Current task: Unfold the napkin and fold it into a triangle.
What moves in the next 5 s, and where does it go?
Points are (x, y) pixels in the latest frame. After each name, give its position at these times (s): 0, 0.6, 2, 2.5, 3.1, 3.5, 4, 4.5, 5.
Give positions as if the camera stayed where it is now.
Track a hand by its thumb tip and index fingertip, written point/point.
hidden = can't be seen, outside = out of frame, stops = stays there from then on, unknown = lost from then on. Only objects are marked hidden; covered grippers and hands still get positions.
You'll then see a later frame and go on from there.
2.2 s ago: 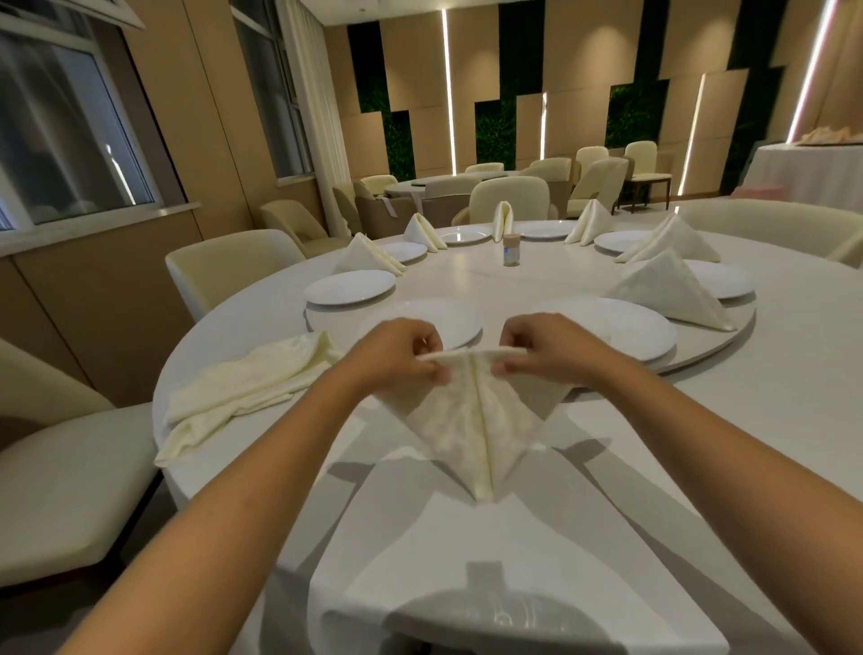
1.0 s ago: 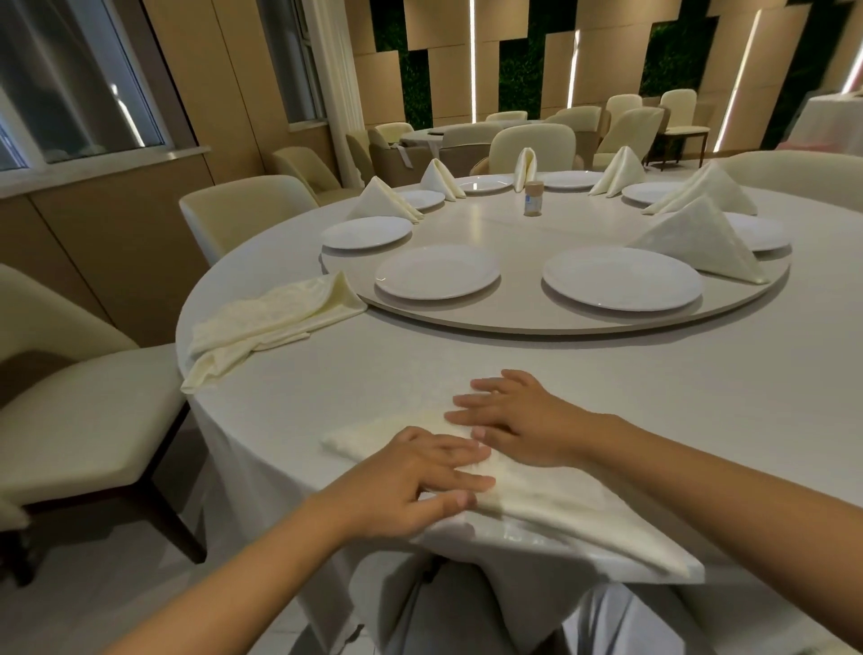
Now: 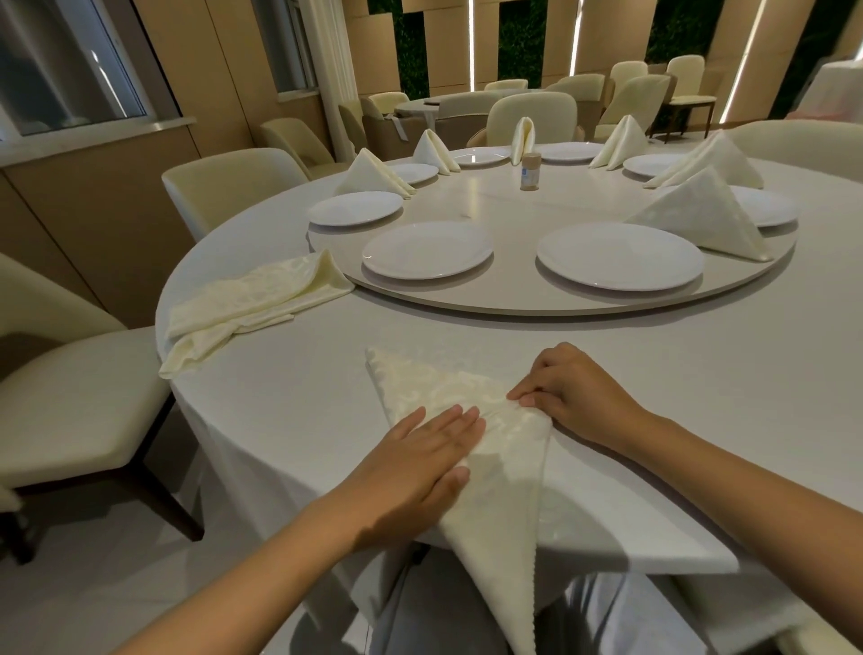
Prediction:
cream cloth napkin: (480, 456) (477, 464) (457, 419) (441, 398) (436, 397) (434, 397) (431, 407) (433, 396) (454, 378)
left hand: (472, 463)/(490, 412) (469, 551)/(499, 498) (445, 462)/(457, 477) (381, 375)/(387, 414) (400, 366)/(395, 321) (466, 407)/(463, 361) (400, 375)/(385, 341) (429, 448)/(446, 407) (424, 393)/(428, 385)
right hand: (522, 397)/(507, 392) (510, 423)/(495, 418) (521, 410)/(516, 407) (516, 386)/(546, 409) (512, 380)/(521, 385) (491, 387)/(475, 355) (486, 405)/(474, 364) (486, 402)/(468, 363) (499, 375)/(489, 379)

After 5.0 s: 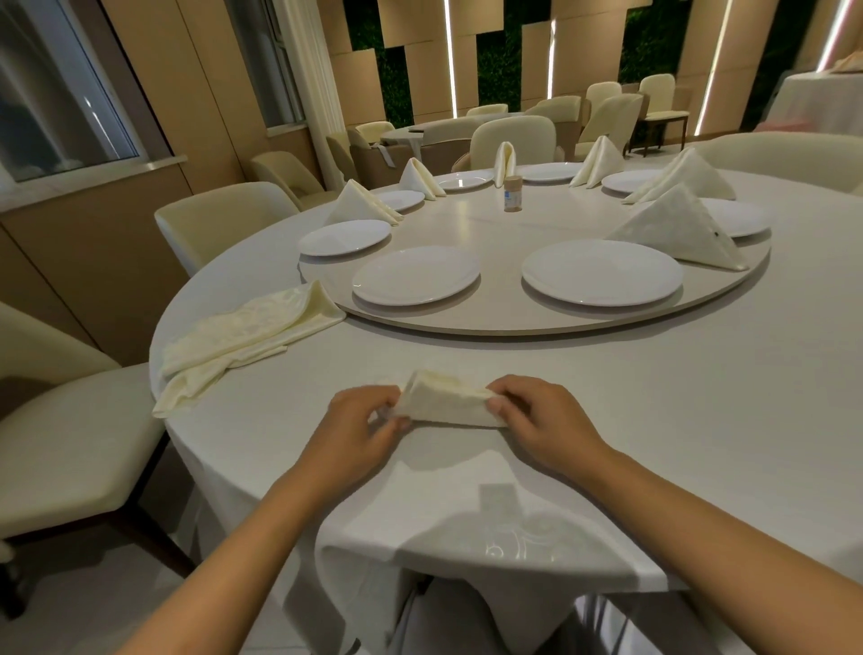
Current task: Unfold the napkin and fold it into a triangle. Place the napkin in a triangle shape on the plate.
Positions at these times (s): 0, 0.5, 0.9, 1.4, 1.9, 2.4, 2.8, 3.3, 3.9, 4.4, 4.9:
cream cloth napkin: (445, 402) (462, 421) (473, 432) (459, 422) (470, 420) (523, 303) (511, 295) (502, 279) (499, 276) stops
left hand: (416, 418)/(420, 411) (435, 398)/(431, 376) (476, 420)/(465, 376) (425, 433)/(413, 396) (440, 402)/(430, 397) (501, 267)/(499, 264) (493, 249)/(498, 248) (488, 246)/(502, 246) (457, 278)/(464, 248) (484, 288)/(490, 254) (469, 294)/(468, 280)
right hand: (489, 397)/(479, 401) (505, 395)/(501, 396) (498, 419)/(488, 383) (491, 415)/(490, 377) (506, 416)/(528, 411) (552, 305)/(562, 291) (513, 284)/(528, 268) (495, 273)/(516, 251) (492, 296)/(521, 267) (509, 294)/(503, 311) (506, 302)/(510, 301)

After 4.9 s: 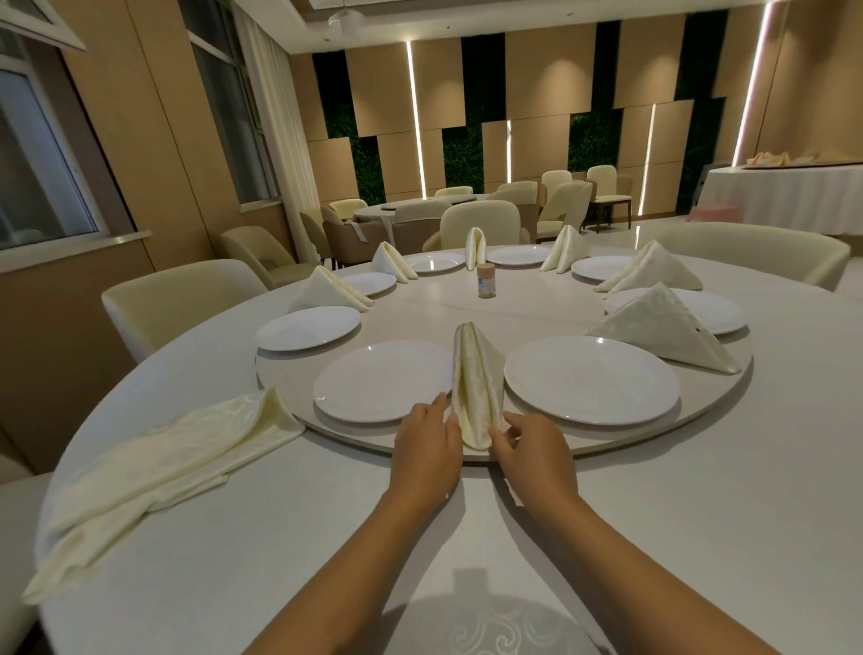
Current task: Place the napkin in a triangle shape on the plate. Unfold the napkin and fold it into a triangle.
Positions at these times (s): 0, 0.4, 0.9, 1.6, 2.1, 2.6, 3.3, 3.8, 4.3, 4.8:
cream cloth napkin: (476, 385) (660, 333) stops
cream cloth napkin: (169, 466) (169, 466) (169, 466) (169, 466) (169, 466) (169, 466) (176, 468) (329, 540) (462, 573) (423, 512)
left hand: (450, 413)/(447, 392) (459, 459)/(447, 420) (486, 456)/(495, 411) (440, 459)/(433, 416) (468, 461)/(478, 425) (416, 438)/(418, 419) (239, 489)/(239, 484) (361, 546)/(362, 562) (409, 588)/(427, 625) (304, 386)/(334, 423)
right hand: (494, 423)/(497, 419) (518, 456)/(513, 428) (535, 451)/(523, 425) (495, 473)/(486, 438) (512, 461)/(509, 426) (483, 473)/(475, 437) (423, 531)/(410, 493) (420, 579)/(414, 542) (548, 452)/(576, 487) (566, 433)/(594, 479)

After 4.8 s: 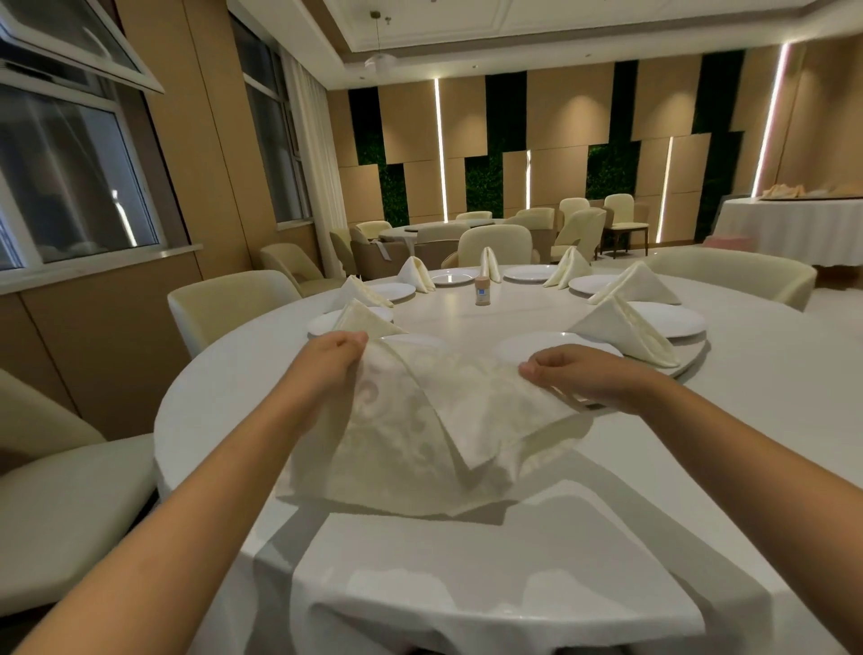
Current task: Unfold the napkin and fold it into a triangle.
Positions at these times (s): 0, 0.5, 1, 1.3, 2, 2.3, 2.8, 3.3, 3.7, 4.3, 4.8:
cream cloth napkin: (429, 429) (455, 388) (450, 414) (465, 419) (461, 399) (459, 417) (456, 459) (483, 469) (470, 484) (478, 477) (504, 553)
left hand: (362, 324)/(377, 349) (322, 213)/(340, 232) (379, 287)/(382, 303) (426, 338)/(428, 345) (440, 348)/(450, 354) (455, 379)/(466, 384) (464, 482)/(454, 451) (488, 497)/(488, 504) (468, 584)/(449, 568) (396, 435)/(408, 417) (438, 422)/(459, 427)
right hand: (514, 358)/(534, 392) (538, 219)/(527, 254) (496, 299)/(512, 310) (480, 351)/(482, 347) (489, 312)/(494, 307) (494, 370)/(493, 368) (527, 457)/(539, 472) (653, 414)/(660, 400) (581, 491)/(582, 514) (521, 510)/(524, 526) (556, 488)/(590, 505)

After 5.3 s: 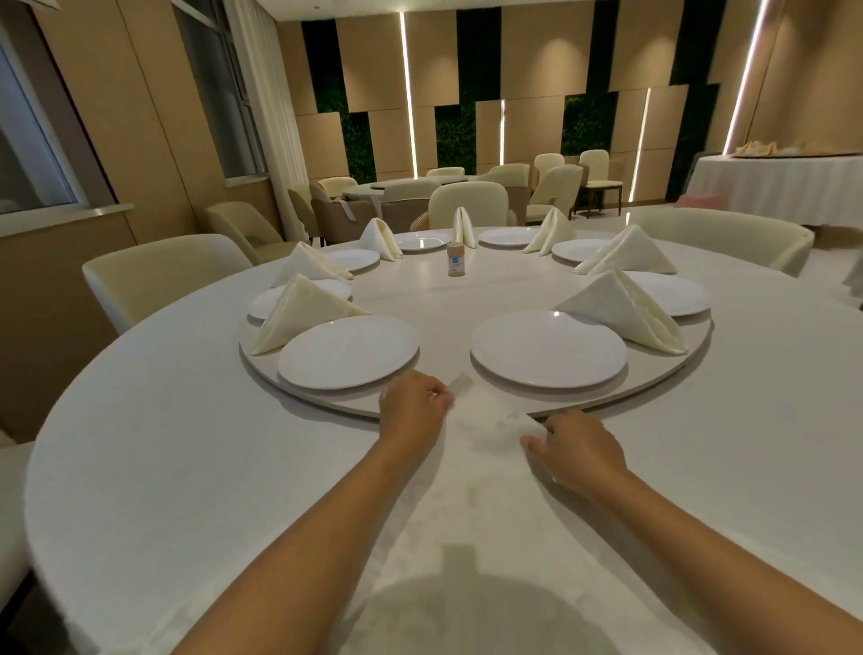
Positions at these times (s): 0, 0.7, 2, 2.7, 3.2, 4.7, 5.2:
cream cloth napkin: (472, 540) (479, 510) (475, 548) (464, 536) (460, 546) (523, 540) (528, 543)
left hand: (446, 394)/(452, 402) (458, 370)/(454, 383) (370, 590)/(368, 519) (213, 574)/(190, 575) (195, 576)/(206, 538) (387, 428)/(394, 447) (380, 479)/(395, 475)
right hand: (521, 429)/(550, 449) (526, 404)/(536, 428) (441, 587)/(435, 516) (410, 593)/(402, 545) (384, 647)/(374, 609) (425, 544)/(415, 521) (431, 535)/(423, 512)

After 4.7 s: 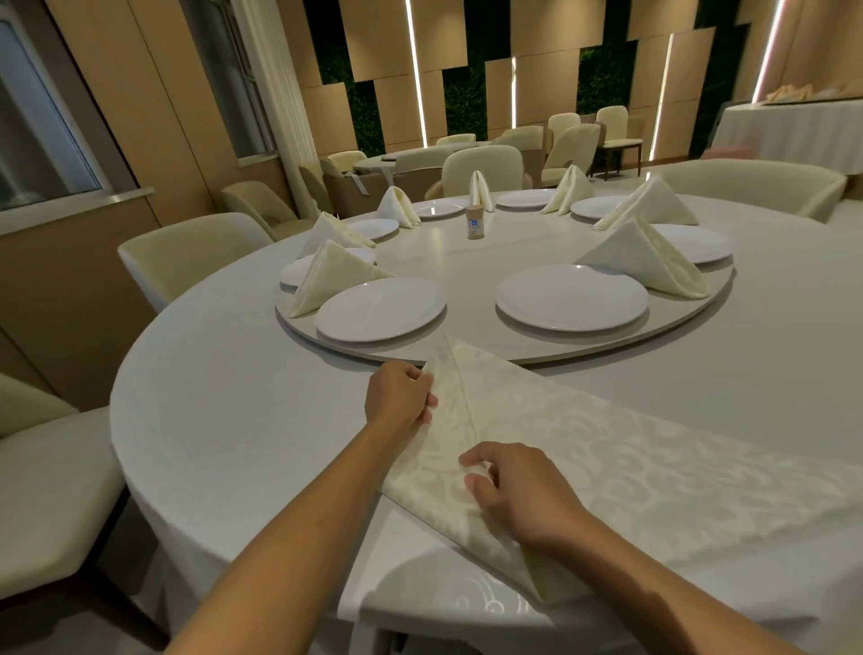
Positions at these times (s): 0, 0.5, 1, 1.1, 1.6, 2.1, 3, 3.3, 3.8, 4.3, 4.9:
cream cloth napkin: (553, 459) (558, 459) (538, 457) (542, 460) (545, 466) (555, 462) (554, 496) (503, 472) (483, 469) (483, 478) (475, 479)
left hand: (423, 371)/(430, 387) (422, 409)/(434, 408) (437, 482)/(438, 434) (437, 482)/(438, 434) (447, 476)/(454, 440) (643, 565)/(622, 562) (591, 545)/(579, 565) (521, 504)/(506, 525) (498, 507)/(510, 448) (498, 515)/(504, 462) (535, 514)/(526, 447)
right hand: (466, 461)/(455, 445) (471, 454)/(461, 438) (466, 537)/(467, 453) (494, 569)/(475, 465) (568, 597)/(538, 511) (657, 576)/(633, 548) (663, 490)/(663, 483) (543, 410)/(543, 398) (500, 412)/(496, 393) (486, 371)/(481, 344) (478, 374)/(481, 345)

